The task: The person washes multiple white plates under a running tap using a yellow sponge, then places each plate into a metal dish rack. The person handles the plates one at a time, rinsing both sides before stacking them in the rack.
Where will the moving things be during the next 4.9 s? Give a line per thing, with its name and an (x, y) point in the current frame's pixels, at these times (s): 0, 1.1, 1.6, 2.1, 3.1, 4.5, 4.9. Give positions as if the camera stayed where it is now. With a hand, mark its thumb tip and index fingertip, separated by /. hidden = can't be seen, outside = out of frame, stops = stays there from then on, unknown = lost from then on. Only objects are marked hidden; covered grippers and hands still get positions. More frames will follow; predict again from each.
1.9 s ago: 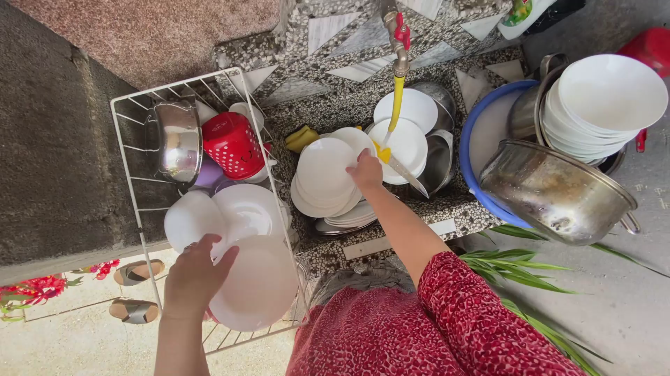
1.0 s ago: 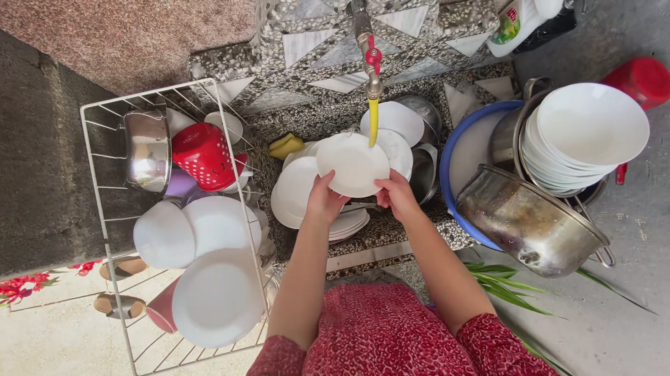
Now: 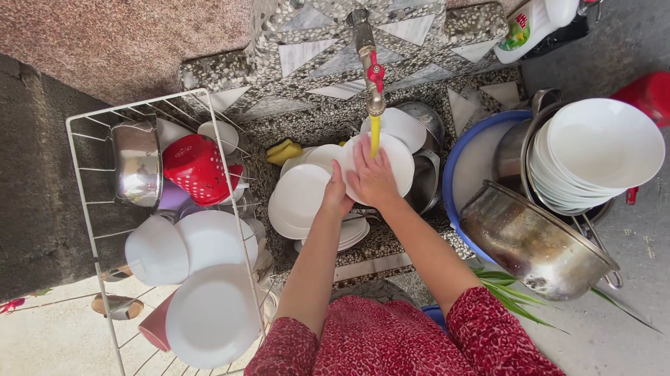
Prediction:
white plate: (378, 167) (350, 163) (358, 166) (360, 180) (368, 163) (361, 169) (379, 164)
left hand: (333, 159)/(352, 158) (392, 174)/(389, 154) (376, 142)/(357, 130) (315, 161)/(324, 164) (324, 156)/(351, 157) (327, 172)/(325, 169) (351, 166)/(351, 156)
right hand: (348, 172)/(357, 145) (380, 161)/(373, 159) (389, 166)/(386, 162) (397, 179)/(392, 174) (335, 193)/(332, 168) (393, 171)/(392, 164) (408, 170)/(408, 166)

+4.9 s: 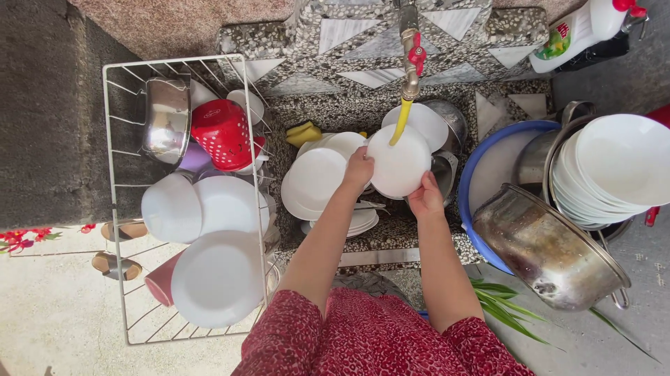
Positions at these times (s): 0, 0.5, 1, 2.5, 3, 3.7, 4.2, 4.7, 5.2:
white plate: (398, 161) (344, 171) (201, 219) (225, 211) stops
white plate: (317, 181) (317, 181) (317, 181) (385, 162) (386, 152) (387, 166) (397, 182) (390, 165) (383, 161)
left hand: (371, 157)/(373, 148) (322, 188)/(323, 172) (165, 230)/(164, 213) (369, 143)/(368, 143) (355, 129)/(373, 138) (357, 144)/(371, 153) (365, 143)/(374, 155) (365, 143)/(380, 150) (354, 142)/(370, 149)
right hand: (427, 170)/(427, 166) (375, 171)/(364, 169) (398, 181)/(391, 176) (412, 174)/(422, 173) (367, 188)/(364, 168) (377, 188)/(373, 176) (439, 181)/(435, 179) (377, 140)/(384, 133) (418, 151)/(422, 145)

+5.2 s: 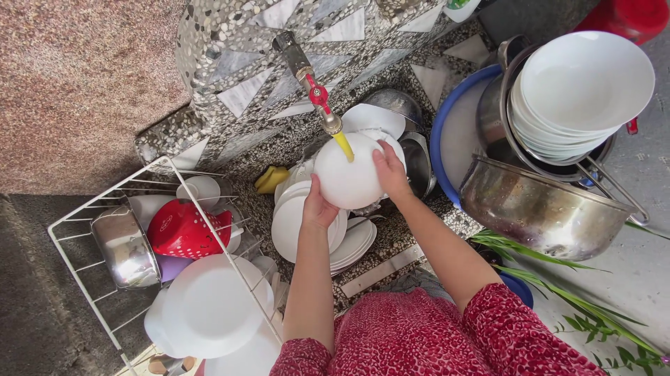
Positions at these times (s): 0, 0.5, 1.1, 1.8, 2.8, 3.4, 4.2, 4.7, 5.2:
white plate: (351, 170) (380, 180) (360, 161) (383, 178) (280, 202) (152, 223) (167, 208) (158, 217) (158, 217)
left hand: (313, 170)/(332, 168) (352, 165)/(365, 174) (317, 160)/(341, 157) (340, 172)/(342, 178) (250, 228)/(255, 218) (107, 241)/(114, 233) (113, 199)/(122, 196) (229, 233)/(225, 220) (301, 231)/(279, 244)
right hand: (375, 152)/(378, 142) (366, 199)/(354, 193) (330, 191)/(326, 167) (404, 184)/(403, 178) (330, 195)/(323, 193) (360, 209)/(354, 204) (325, 219)/(329, 203) (324, 216)/(331, 200) (331, 209)/(333, 203)

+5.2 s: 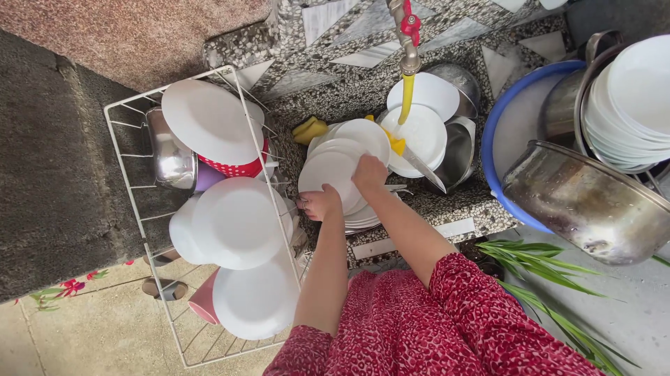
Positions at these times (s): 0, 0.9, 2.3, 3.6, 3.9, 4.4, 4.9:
white plate: (330, 183) (378, 149) (412, 155) (394, 143) (417, 150) (392, 140) (389, 128)
left hand: (326, 188)/(301, 195) (349, 147)/(348, 144) (368, 141)/(386, 149) (352, 134)/(376, 135) (386, 140)/(382, 149) (366, 138)/(377, 139) (349, 131)/(368, 136)
right hand: (360, 173)/(364, 168) (407, 146)/(415, 127) (403, 174)/(400, 165) (421, 125)/(432, 115) (440, 133)/(433, 132) (399, 160)/(409, 142) (366, 167)/(361, 142)

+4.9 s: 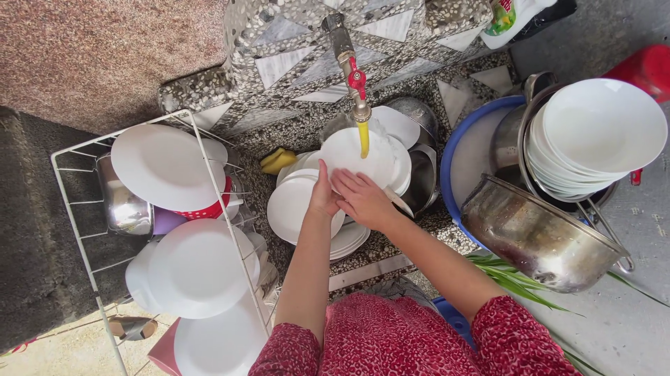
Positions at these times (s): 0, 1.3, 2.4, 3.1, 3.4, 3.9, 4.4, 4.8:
white plate: (357, 162) (345, 188) (151, 288) stops
white plate: (294, 210) (294, 210) (294, 210) (294, 210) (294, 210) (301, 212) (355, 176) (362, 164)
left hand: (319, 164)/(338, 167) (325, 206)/(316, 184) (137, 308)/(135, 294) (172, 288)/(151, 273) (316, 234)/(314, 218) (315, 220)/(296, 225) (331, 179)/(325, 172) (321, 166)/(334, 160)
right hand: (336, 202)/(330, 177) (372, 188)/(363, 192) (158, 269)/(170, 269) (324, 207)/(328, 197) (320, 207)/(331, 193) (322, 200)/(327, 193) (385, 175)/(391, 153) (340, 208)/(333, 184)

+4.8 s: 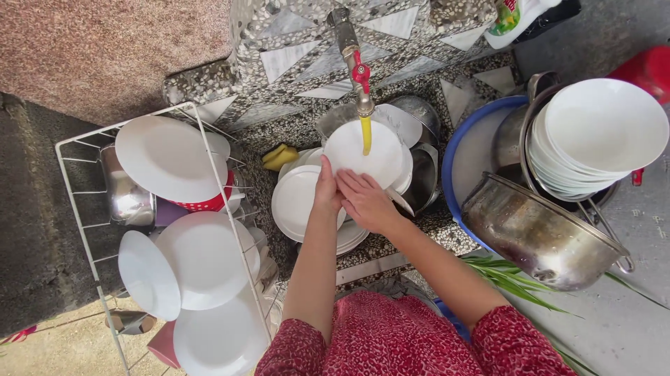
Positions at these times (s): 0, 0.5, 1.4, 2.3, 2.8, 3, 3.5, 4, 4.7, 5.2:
white plate: (363, 158) (376, 165) (344, 161) (362, 168) (346, 174) (336, 181) (354, 166) (370, 161) (330, 173) (372, 168)
left hand: (322, 160)/(336, 155) (331, 159)/(352, 154) (357, 167)/(354, 149) (330, 152)/(346, 157) (309, 172)/(329, 168) (298, 180)/(320, 175) (322, 157)/(336, 158) (333, 154)/(351, 150) (306, 171)/(296, 174) (345, 176)/(343, 166)
right hand: (341, 201)/(334, 177) (345, 172)/(352, 144) (370, 155)/(365, 153) (372, 151)/(379, 136) (344, 182)/(346, 159) (352, 171)/(362, 149) (351, 193)/(333, 182) (337, 163)/(344, 135) (349, 171)/(347, 166) (403, 168)/(399, 168)

